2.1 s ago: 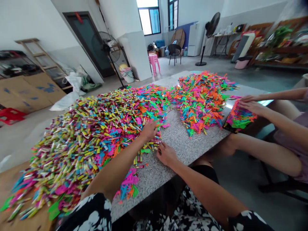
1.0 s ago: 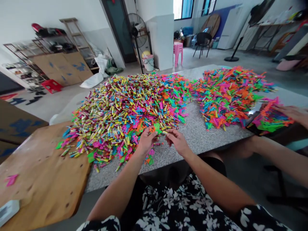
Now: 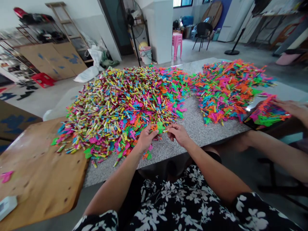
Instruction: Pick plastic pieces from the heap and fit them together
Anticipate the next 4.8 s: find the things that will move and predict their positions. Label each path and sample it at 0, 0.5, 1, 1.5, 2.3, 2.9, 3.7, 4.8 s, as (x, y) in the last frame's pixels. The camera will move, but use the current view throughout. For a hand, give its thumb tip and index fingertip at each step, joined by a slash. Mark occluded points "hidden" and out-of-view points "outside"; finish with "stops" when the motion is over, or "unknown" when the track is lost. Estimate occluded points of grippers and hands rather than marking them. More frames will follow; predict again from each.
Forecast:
green plastic toy piece: hidden hidden hidden hidden (156, 119) (166, 134) (168, 137) hidden
blue foil-wrapped tube: hidden hidden hidden hidden (166, 120) (167, 126) (169, 130) hidden
left hand: (160, 130)/(157, 126) (166, 132)/(163, 129) (153, 129)/(154, 124) (157, 130)/(161, 125) (159, 121)/(158, 121) (165, 133)/(160, 136) (168, 134)/(164, 137) (165, 129)/(164, 124)
right hand: (167, 129)/(167, 131) (170, 126)/(169, 130) (182, 109)/(181, 110) (166, 129)/(166, 127) (166, 121)/(167, 121) (168, 126)/(165, 125) (172, 133)/(168, 131) (171, 123)/(173, 123)

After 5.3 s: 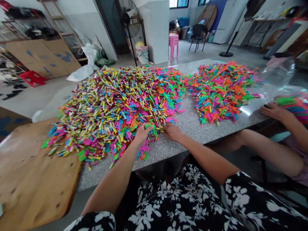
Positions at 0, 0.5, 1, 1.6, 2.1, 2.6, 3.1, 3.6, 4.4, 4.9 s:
green plastic toy piece: (148, 126) (150, 124) (154, 124) (153, 124) (155, 126) (159, 129) hidden hidden hidden hidden
small foil-wrapped tube: hidden hidden hidden hidden hidden hidden hidden hidden (170, 122) (164, 123)
left hand: (155, 126)/(151, 126) (155, 128)/(152, 127) (158, 129)/(156, 127) (157, 128)/(155, 126) (160, 131)/(158, 129) (163, 136)/(162, 133) (172, 123)/(174, 118) (160, 114)/(157, 115) (158, 121)/(155, 122) (159, 118)/(157, 119)
right hand: (165, 133)/(164, 131) (159, 131)/(161, 130) (164, 129)/(165, 126) (163, 130)/(159, 128) (163, 132)/(161, 129) (164, 134)/(162, 133) (196, 106)/(195, 105) (166, 124)/(169, 124) (169, 126)/(169, 126) (164, 123)/(166, 123)

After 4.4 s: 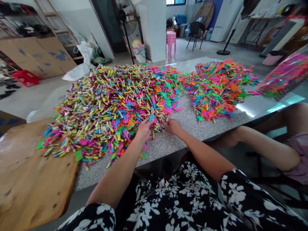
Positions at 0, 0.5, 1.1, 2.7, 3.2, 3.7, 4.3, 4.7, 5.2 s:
small foil-wrapped tube: (167, 120) (161, 121) (160, 120) hidden hidden hidden hidden hidden hidden
pink plastic toy piece: hidden hidden hidden (170, 119) (172, 113) (174, 109) (172, 126) (156, 125) (148, 133)
right hand: (166, 124)/(167, 125) (161, 121)/(163, 121) (162, 121)/(161, 123) (173, 121)/(175, 124) (181, 113)/(180, 113) (175, 113)/(176, 110) (171, 126)/(170, 126) (161, 133)/(158, 128) (158, 130)/(160, 126)

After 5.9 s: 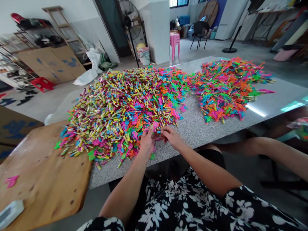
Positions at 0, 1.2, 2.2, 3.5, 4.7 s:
orange plastic toy piece: hidden hidden hidden (156, 127) (168, 137)
left hand: (154, 127)/(153, 128) (158, 127)/(159, 128) (169, 140)/(167, 137) (161, 129)/(158, 128) (167, 135)/(167, 137)
right hand: (161, 132)/(161, 131) (165, 129)/(164, 128) (172, 116)/(177, 113) (175, 133)/(176, 133) (169, 130)/(170, 132)

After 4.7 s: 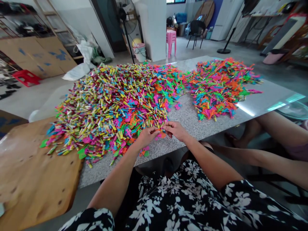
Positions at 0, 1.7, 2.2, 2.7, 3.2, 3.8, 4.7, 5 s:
blue plastic toy piece: hidden hidden hidden (162, 128) (150, 127) (155, 127) stops
small foil-wrapped tube: hidden hidden hidden hidden (163, 131) (163, 127) (166, 126) (166, 125)
left hand: (161, 132)/(160, 135) (165, 127)/(161, 123) (166, 128)/(163, 123) (165, 128)/(163, 127) (155, 126)/(151, 125) (158, 126)/(155, 125) (160, 124)/(156, 124) (161, 125)/(157, 126)
right hand: (162, 128)/(164, 129) (168, 123)/(171, 122) (166, 124)/(168, 124) (161, 124)/(164, 131) (163, 133)/(164, 134) (164, 127)/(164, 126) (167, 125)/(165, 125) (168, 124)/(165, 124)

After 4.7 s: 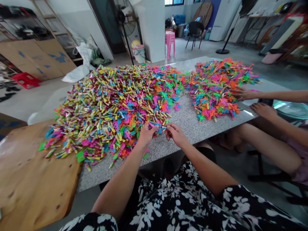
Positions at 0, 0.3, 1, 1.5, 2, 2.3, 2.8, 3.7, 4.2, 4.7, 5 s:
blue plastic toy piece: (156, 127) (156, 128) (165, 137) hidden hidden hidden hidden hidden hidden hidden hidden
small foil-wrapped tube: (165, 128) (165, 127) (170, 134) hidden hidden hidden hidden hidden hidden hidden hidden
pink foil-wrapped tube: hidden hidden hidden hidden (171, 118) (174, 127) (172, 127) (173, 128) (168, 125) (158, 122) (155, 127)
pink plastic toy piece: hidden hidden hidden hidden hidden hidden hidden (159, 103) (144, 126) (142, 127) (148, 122)
left hand: (159, 126)/(156, 126) (160, 127)/(157, 128) (167, 132)/(164, 134) (163, 134)/(163, 130) (159, 133)/(160, 129) (164, 120)/(164, 118) (171, 109)/(164, 102) (165, 105)/(161, 101) (147, 122)/(146, 121) (145, 126)/(145, 123) (152, 129)/(151, 119)
right hand: (166, 126)/(164, 127) (167, 126)/(164, 126) (171, 134)/(171, 133) (169, 117)/(169, 118) (170, 120)/(169, 123) (175, 129)/(174, 128) (173, 130)/(172, 129) (173, 129)/(172, 128) (166, 126)/(165, 126) (156, 122)/(156, 122) (155, 123)/(153, 124)

